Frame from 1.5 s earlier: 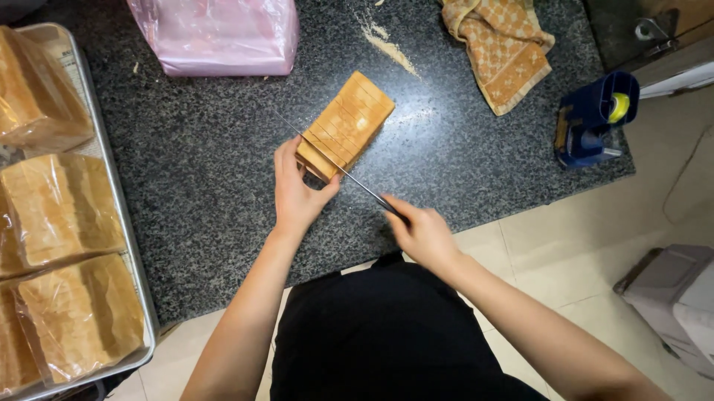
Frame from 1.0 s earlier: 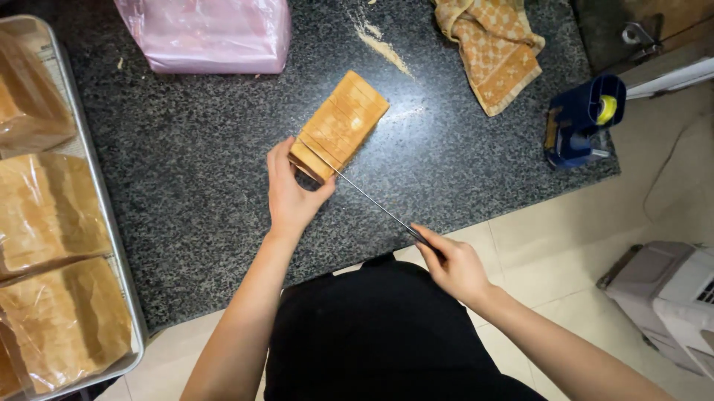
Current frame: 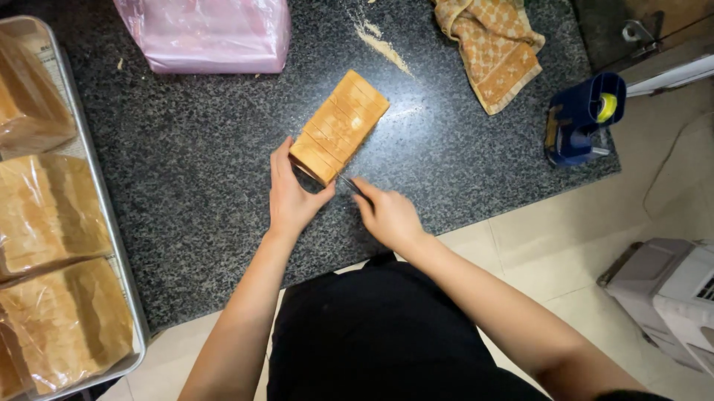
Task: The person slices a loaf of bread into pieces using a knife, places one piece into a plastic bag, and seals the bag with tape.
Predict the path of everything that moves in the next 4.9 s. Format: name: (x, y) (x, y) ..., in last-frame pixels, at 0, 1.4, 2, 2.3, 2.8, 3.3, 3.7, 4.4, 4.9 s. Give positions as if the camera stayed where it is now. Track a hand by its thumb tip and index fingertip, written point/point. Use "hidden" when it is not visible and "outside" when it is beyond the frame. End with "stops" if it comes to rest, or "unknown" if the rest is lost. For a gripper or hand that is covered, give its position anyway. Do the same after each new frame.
black-handled bread knife: (341, 175) (365, 203) (377, 213) (414, 229) (338, 185) (345, 192) (337, 185) (349, 199) (334, 185)
left hand: (332, 182)/(287, 138) (330, 185)/(285, 147) (333, 183)/(286, 148) (340, 188)/(280, 147) (301, 156)/(276, 148) (299, 156)/(280, 144) (299, 155)/(276, 148) (288, 153)/(272, 146) (289, 154)/(275, 145)
right hand: (358, 198)/(356, 182) (401, 240)/(397, 221) (419, 253)/(415, 235) (456, 278)/(453, 259) (385, 227)/(379, 203) (390, 228)/(384, 209) (388, 226)/(382, 207) (397, 240)/(391, 219) (365, 215)/(360, 198)

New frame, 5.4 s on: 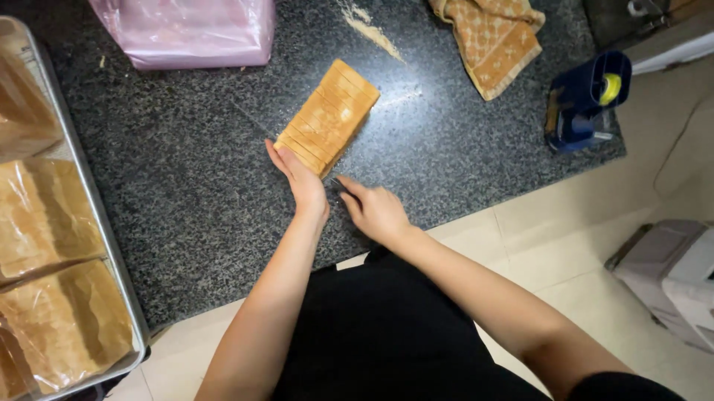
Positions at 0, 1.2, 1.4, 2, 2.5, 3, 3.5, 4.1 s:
golden sliced bread loaf: (328, 119) (329, 121) (333, 123) (333, 123) (283, 133) (212, 160) (214, 160) (221, 189)
black-handled bread knife: (292, 154) (438, 193) (450, 144) (428, 132) (399, 157) stops
left hand: (280, 153)/(268, 143) (274, 158)/(264, 147) (271, 162)/(268, 152) (268, 156)/(272, 160) (230, 158)/(238, 146) (136, 216)/(128, 199) (170, 189)/(172, 172) (219, 211)/(240, 185)
right hand: (344, 196)/(340, 178) (473, 254)/(472, 236) (476, 208)/(481, 186) (427, 111)/(425, 95) (319, 87)/(325, 94) (281, 103)/(284, 90) (246, 134)/(246, 120) (359, 155)/(353, 142)

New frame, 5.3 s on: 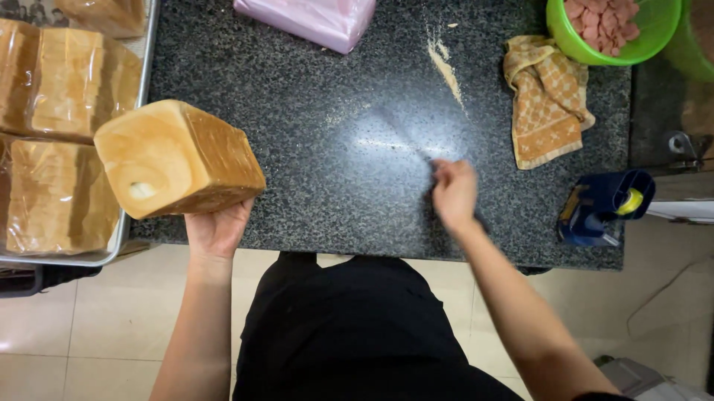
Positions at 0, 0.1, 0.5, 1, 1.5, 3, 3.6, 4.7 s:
golden sliced bread loaf: (181, 159) (176, 162) (130, 187) (134, 191) (191, 160) (339, 132) (357, 138) (378, 147)
black-handled bread knife: (430, 163) (453, 148) (304, 230) (308, 156) (427, 124) (525, 206) (451, 168) (451, 166)
left hand: (186, 175)/(215, 153) (181, 177)/(213, 155) (140, 198)/(168, 173) (141, 200)/(171, 175) (190, 170)/(221, 148) (331, 134)/(355, 135) (338, 145)/(358, 146) (340, 116)/(371, 123)
right hand: (444, 173)/(436, 167) (462, 159)/(456, 150) (305, 232)/(296, 224) (311, 159)/(309, 152) (429, 129)/(432, 122) (536, 216)/(540, 208) (435, 153)/(444, 143) (416, 118)/(370, 122)

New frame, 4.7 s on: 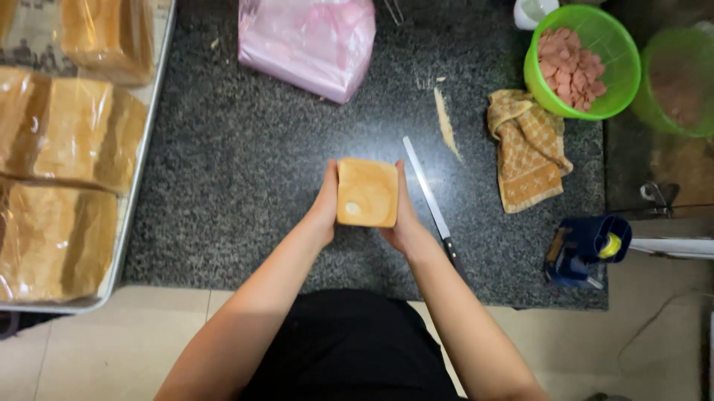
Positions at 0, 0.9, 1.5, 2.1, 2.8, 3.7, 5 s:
clear plastic bread bag: hidden hidden hidden outside (274, 184) (314, 244) (387, 235)
left hand: (331, 164)/(361, 169) outside (311, 14)/(311, 16) outside (283, 183)/(289, 137) (286, 232)/(280, 236) (339, 157)/(345, 157)
right hand: (402, 167)/(360, 169) (440, 91)/(443, 92) (475, 157)/(477, 153) (458, 142)/(457, 129) (356, 137)/(350, 124) (431, 199)/(432, 213) (413, 164)/(407, 158)

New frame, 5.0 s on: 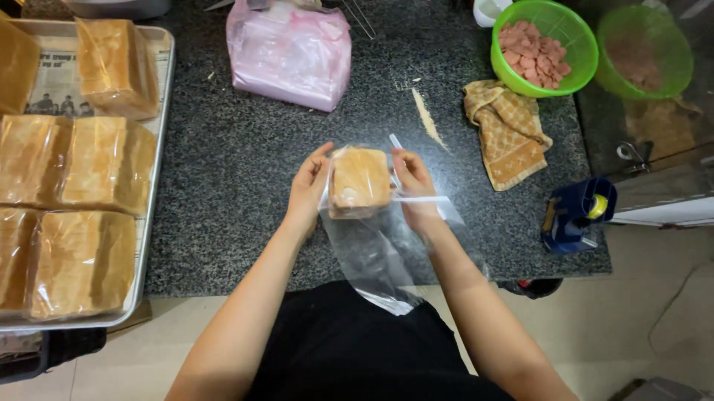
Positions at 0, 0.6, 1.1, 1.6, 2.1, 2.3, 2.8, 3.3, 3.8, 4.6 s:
golden sliced bread loaf: (360, 183) (360, 183) (360, 183) (364, 202) (355, 200) (348, 183) (349, 171) (329, 177) (306, 213) (322, 185)
clear plastic bread bag: (385, 232) (363, 222) (362, 208) (363, 207) (355, 187) (346, 177) (347, 171) (333, 175) (307, 200) (330, 171)
left hand: (330, 163)/(336, 162) (332, 188)/(337, 180) (321, 196)/(316, 191) (328, 188)/(333, 170) (313, 182)/(355, 187) (314, 196)/(336, 201) (320, 174)/(319, 177) (279, 141)/(282, 143) (236, 147)/(239, 135) (286, 129)/(322, 133)
right hand: (398, 160)/(393, 156) (379, 197)/(382, 189) (396, 191)/(382, 193) (366, 204)/(366, 188) (388, 175)/(351, 188) (389, 202)/(372, 201) (380, 167)/(383, 170) (391, 165)/(398, 168) (368, 166)/(376, 159) (372, 174)/(346, 190)

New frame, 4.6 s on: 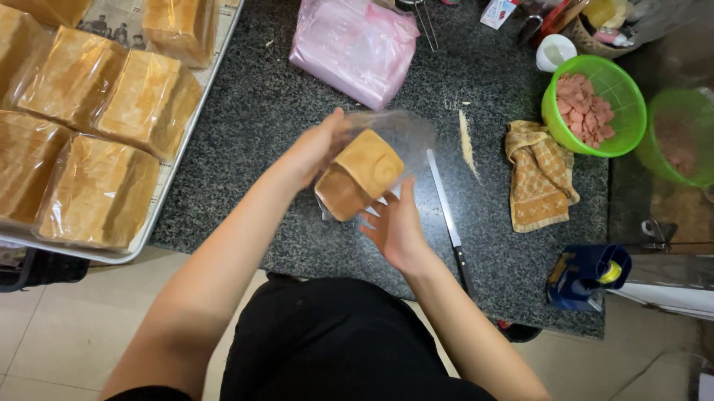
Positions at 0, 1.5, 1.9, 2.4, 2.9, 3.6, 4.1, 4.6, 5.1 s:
golden sliced bread loaf: (359, 175) (365, 186) (364, 183) (371, 185) (364, 184) (366, 183) (361, 182) (364, 177) (370, 186)
left hand: (339, 110)/(372, 123) (362, 197)/(327, 159) (343, 186)/(328, 158) (358, 170)/(330, 137) (349, 185)/(318, 156) (335, 181)/(324, 154) (348, 181)/(328, 155) (362, 221)/(352, 178) (362, 234)/(377, 196)
right hand: (410, 178)/(376, 186) (383, 203)/(404, 165) (387, 179)/(395, 160) (401, 186)/(433, 153) (384, 176)/(393, 157) (404, 167)/(399, 149) (382, 181)/(388, 155) (363, 208)/(364, 178) (371, 163)/(369, 120)

